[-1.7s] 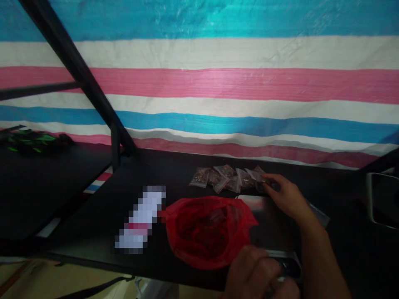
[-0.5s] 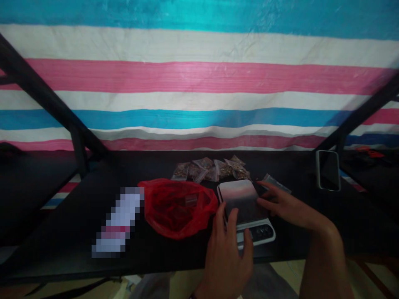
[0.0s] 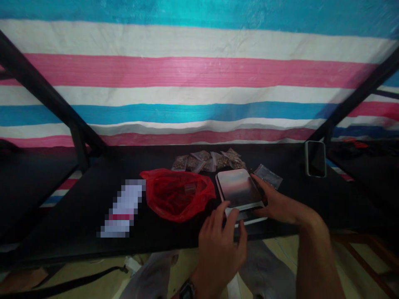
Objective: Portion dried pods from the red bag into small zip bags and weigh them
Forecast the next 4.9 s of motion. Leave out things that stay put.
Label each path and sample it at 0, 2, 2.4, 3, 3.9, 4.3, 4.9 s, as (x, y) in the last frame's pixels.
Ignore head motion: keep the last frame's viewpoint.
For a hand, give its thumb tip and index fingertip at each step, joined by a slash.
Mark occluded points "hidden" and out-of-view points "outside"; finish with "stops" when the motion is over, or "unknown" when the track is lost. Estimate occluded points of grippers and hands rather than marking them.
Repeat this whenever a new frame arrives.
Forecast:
digital kitchen scale: (241, 196) (233, 200) stops
red plastic bag: (179, 194) (174, 199) (171, 201) stops
small zip bag for pods: (234, 159) (234, 159) (234, 159) (234, 159) (235, 155) (200, 196) (193, 209)
empty clear zip bag: (267, 176) (267, 176) (264, 176) (261, 177) (259, 189) stops
left hand: (234, 221)/(237, 210) (211, 235)/(225, 234) unknown
right hand: (255, 210)/(248, 173) (194, 192)/(187, 186) (264, 183)/(263, 174) (256, 174)/(255, 169) (237, 147)/(238, 150) (197, 204)/(202, 207) (197, 199)/(194, 201)

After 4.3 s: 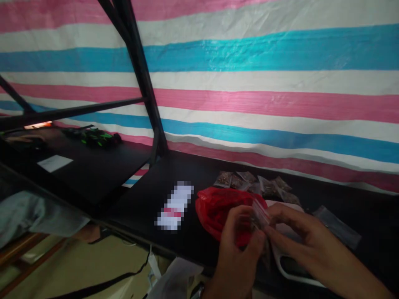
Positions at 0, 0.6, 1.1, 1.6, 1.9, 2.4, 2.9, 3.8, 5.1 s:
small zip bag for pods: (260, 218) (248, 231) (241, 211) (249, 213) (250, 214) (244, 203) (239, 207) (239, 204) (280, 180)
left hand: (259, 228)/(253, 211) (247, 219)/(251, 223) (246, 222)/(247, 226) (249, 213)/(248, 227) (242, 211)/(241, 225) (223, 205)/(229, 209) (229, 205)/(233, 198) (224, 200)/(230, 199) (225, 198)/(225, 192)
right hand: (261, 227)/(262, 232) (257, 221)/(251, 222) (242, 216)/(242, 221) (249, 212)/(249, 220) (255, 201)/(251, 207) (251, 191)/(250, 184) (243, 201)/(231, 191) (246, 195)/(238, 188) (285, 179)/(285, 175)

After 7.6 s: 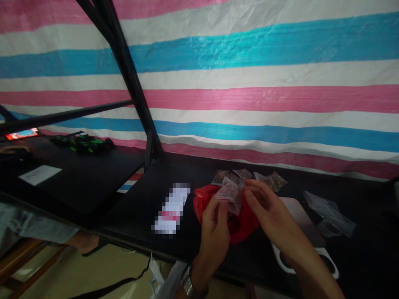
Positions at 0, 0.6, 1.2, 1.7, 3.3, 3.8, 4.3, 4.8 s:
small zip bag for pods: (230, 195) (237, 198) (228, 203) (228, 203) (231, 199) hidden hidden hidden
left hand: (226, 199)/(232, 208) (208, 202)/(216, 196) (218, 197)/(223, 196) (216, 198)/(222, 196) (216, 198)/(221, 195) (212, 197)/(213, 195) (214, 199)/(215, 197) (218, 200)/(221, 198)
right hand: (242, 189)/(242, 185) (239, 191)/(240, 184) (237, 193)/(235, 189) (237, 195)/(235, 198) (239, 194)/(236, 195) unknown

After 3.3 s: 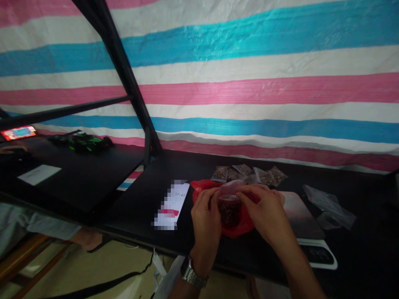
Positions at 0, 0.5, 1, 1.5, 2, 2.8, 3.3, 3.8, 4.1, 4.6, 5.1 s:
small zip bag for pods: (263, 177) (263, 177) (263, 177) (257, 180) (240, 184) (237, 199) (234, 196) (235, 193) (233, 199) (226, 205) (231, 201)
left hand: (215, 193)/(221, 191) (211, 193)/(212, 190) (213, 194)/(215, 192) (217, 195)/(220, 193) (233, 202)/(239, 203) (239, 195)/(234, 209) (227, 194)/(225, 205) (212, 193)/(217, 188) (220, 195)/(225, 185) (216, 192)/(224, 189) (219, 191)/(226, 187)

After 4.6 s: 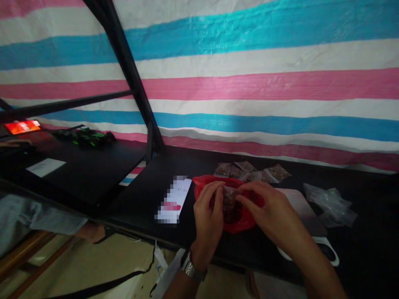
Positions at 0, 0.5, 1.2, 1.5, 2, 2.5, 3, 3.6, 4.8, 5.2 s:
small zip bag for pods: (229, 199) (236, 196) (239, 193) (237, 191) (235, 191) (233, 191) (243, 185) (234, 185) hidden hidden
left hand: (219, 187)/(226, 185) (222, 186)/(229, 182) (225, 187)/(230, 181) (224, 189)/(226, 183) (224, 188)/(228, 187) (223, 188)/(227, 187) (226, 191)/(230, 189) (219, 191)/(220, 185) (209, 191)/(212, 188) (215, 196)/(221, 193)
right hand: (240, 193)/(236, 191) (245, 186)/(241, 188) (244, 186)/(241, 188) (244, 186)/(241, 188) (244, 186)/(240, 187) (241, 187)/(236, 182) (241, 187)/(237, 187) (238, 193)/(237, 188) unknown

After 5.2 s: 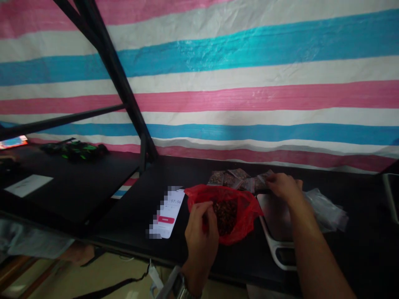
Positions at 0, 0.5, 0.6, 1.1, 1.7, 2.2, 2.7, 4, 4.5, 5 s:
small zip bag for pods: (264, 179) (261, 175) (250, 171) (221, 202) (221, 200) (227, 194) (219, 204) (219, 199) (330, 204) hidden
left hand: (206, 207)/(212, 204) (205, 206)/(211, 203) (211, 206)/(217, 204) (230, 201)/(228, 213) (218, 203)/(219, 215) (208, 204)/(209, 192) (213, 199)/(217, 195) (211, 200)/(217, 198) (203, 201)/(207, 198) (212, 201)/(216, 199)
right hand: (266, 182)/(264, 183) (266, 171)/(267, 176) (265, 170)/(265, 173) (227, 210)/(228, 214) (231, 199)/(228, 192) (235, 187)/(235, 178) (231, 192)/(224, 193) (232, 198)/(225, 199) (338, 192)/(347, 187) unknown

